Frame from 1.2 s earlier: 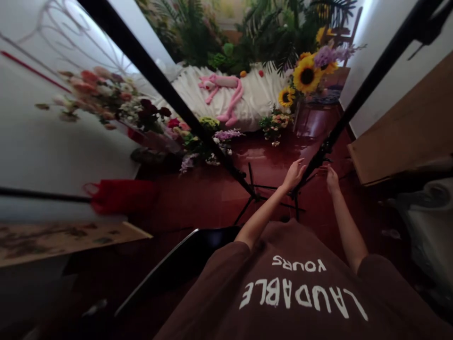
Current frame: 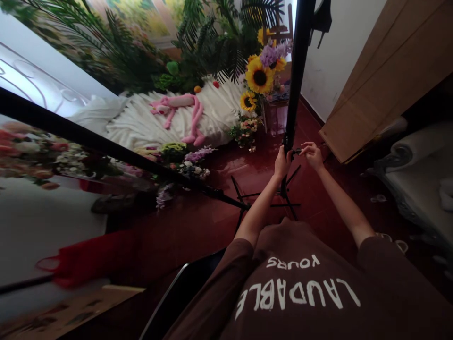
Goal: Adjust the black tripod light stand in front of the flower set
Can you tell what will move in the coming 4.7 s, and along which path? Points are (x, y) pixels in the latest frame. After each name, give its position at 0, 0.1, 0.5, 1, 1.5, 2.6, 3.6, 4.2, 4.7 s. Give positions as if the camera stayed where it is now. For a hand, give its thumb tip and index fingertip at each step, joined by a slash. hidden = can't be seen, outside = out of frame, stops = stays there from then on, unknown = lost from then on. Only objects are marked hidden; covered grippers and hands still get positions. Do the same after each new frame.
black tripod light stand: (209, 192) (209, 192) (209, 192) (209, 192) (209, 192) (209, 192) hidden (196, 178) (198, 178)
black tripod light stand: (289, 142) (289, 142) (289, 138) (288, 134) (289, 136) (288, 144) (286, 153) stops
left hand: (291, 150)/(289, 145) (290, 150)/(288, 146) (291, 152)/(287, 145) (291, 152)/(288, 145) (290, 151)/(288, 146) (280, 169)/(279, 167) unknown
right hand: (299, 149)/(299, 151) (296, 150)/(295, 146) (282, 141)/(286, 139) (287, 117)/(287, 112) (300, 156)/(295, 148) (299, 151)/(301, 157) (234, 191)/(234, 194) (219, 189)/(215, 192) (221, 189)/(219, 187)

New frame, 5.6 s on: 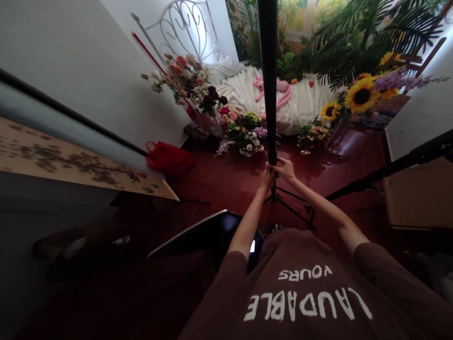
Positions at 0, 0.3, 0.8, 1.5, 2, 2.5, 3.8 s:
black tripod light stand: (272, 153) (272, 149) (271, 151) (272, 155) (272, 158) (274, 167) (274, 167)
black tripod light stand: (361, 183) (361, 183) (361, 183) (361, 183) (361, 183) (361, 183) (379, 169)
left hand: (274, 166)/(274, 164) (276, 167)/(272, 162) (275, 166)/(273, 165) (275, 167)/(273, 165) (273, 171)/(271, 167) (302, 195)/(302, 192) (369, 183)/(368, 179)
right hand: (268, 165)/(271, 160) (266, 154)/(269, 149) (272, 153)/(273, 147) (280, 175)/(284, 177) (285, 180)/(288, 180) (341, 200)/(341, 201) (375, 188)/(374, 189)

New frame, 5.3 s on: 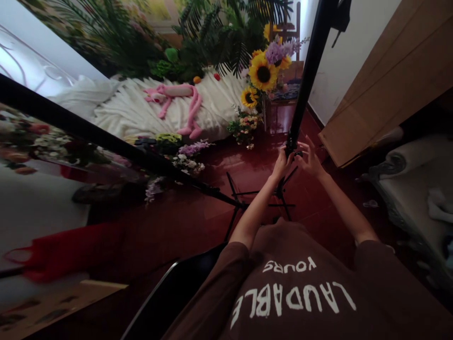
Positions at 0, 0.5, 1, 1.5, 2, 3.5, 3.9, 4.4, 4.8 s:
black tripod light stand: (205, 189) (205, 189) (205, 189) (205, 189) (187, 177) (179, 173) (184, 173) (185, 175) (188, 176)
black tripod light stand: (292, 142) (291, 142) (291, 143) (288, 151) stops
left hand: (292, 154)/(289, 147) (293, 153)/(290, 147) (291, 158)/(287, 151) (223, 198)/(224, 198) (198, 184)/(202, 180) (207, 182)/(198, 178) (210, 184)/(195, 177) (206, 183)/(203, 181) (206, 182)/(202, 180)
right hand: (296, 157)/(304, 136) (297, 147)/(298, 143) (300, 147)/(299, 150) (269, 175)/(270, 182) (218, 185)/(218, 195) (167, 178)/(155, 156) (179, 185)/(172, 166) (217, 195)/(211, 186) (212, 184)/(218, 180)

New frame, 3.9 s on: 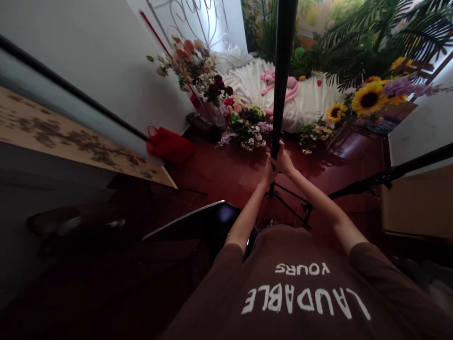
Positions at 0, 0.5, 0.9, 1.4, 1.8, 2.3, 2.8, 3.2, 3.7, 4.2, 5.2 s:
black tripod light stand: (275, 146) (275, 149) (275, 150) (275, 151) (275, 152) (276, 161) stops
black tripod light stand: (365, 182) (365, 182) (365, 182) (365, 182) (365, 182) (365, 182) (365, 182) (373, 178) (375, 177) (376, 177) (385, 175)
left hand: (279, 165)/(272, 153) (279, 162)/(276, 159) (280, 162)/(275, 158) (280, 162)/(276, 159) (280, 162)/(276, 158) (271, 171)/(270, 169) (332, 184)/(331, 180) (366, 189)/(365, 180) stops
right hand: (268, 153)/(274, 138) (282, 177)/(283, 167) (283, 167)/(287, 166) (279, 173)/(284, 166) (282, 168)/(283, 165) (310, 195)/(308, 195) (345, 215)/(341, 214) (369, 206)/(363, 203) (373, 195)/(371, 193) (381, 192)/(378, 191) (405, 145)/(395, 157)

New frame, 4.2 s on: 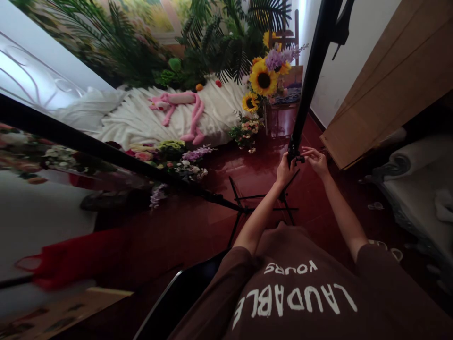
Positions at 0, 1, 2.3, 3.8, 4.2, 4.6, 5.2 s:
black tripod light stand: (205, 195) (205, 195) (205, 195) (195, 185) (191, 182) (186, 181) (187, 181)
black tripod light stand: (294, 146) (294, 143) (293, 143) (288, 160) stops
left hand: (294, 159)/(291, 152) (293, 159)/(290, 152) (294, 159)/(291, 152) (206, 192)/(206, 187) (207, 192)/(206, 189) (204, 192)/(205, 188) (204, 190)/(206, 187)
right hand: (303, 157)/(302, 157) (282, 114)/(287, 126) (299, 152)/(299, 153) (244, 203)/(246, 203) (218, 198)/(220, 205) (213, 192)/(214, 202) (215, 199)/(219, 196)

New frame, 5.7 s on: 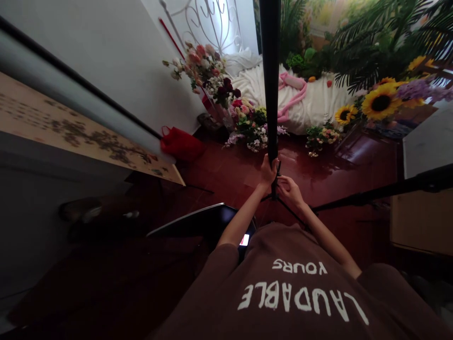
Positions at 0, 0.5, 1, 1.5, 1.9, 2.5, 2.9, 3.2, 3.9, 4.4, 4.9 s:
black tripod light stand: (273, 151) (273, 149) (273, 148) (280, 174) stops
black tripod light stand: (361, 198) (361, 198) (361, 198) (361, 198) (361, 198) (384, 187) (385, 186) (384, 186) (392, 188) (389, 190) (382, 193)
left hand: (275, 159)/(275, 158) (272, 148)/(273, 145) (274, 149)/(275, 146) (288, 174)/(279, 163) (323, 188)/(323, 180) (377, 200)/(377, 192) (374, 198)/(374, 193) (375, 198)/(373, 194) (375, 198)/(374, 193) stops
right hand: (280, 186)/(278, 179) (278, 183)/(281, 175) (280, 172)/(281, 182) (290, 192)/(290, 196) (329, 206)/(328, 209) (377, 209)/(377, 205) (374, 210)/(377, 207) (377, 206)/(379, 209) (403, 178)/(428, 166) (371, 180)/(380, 168) (374, 214)/(395, 198)

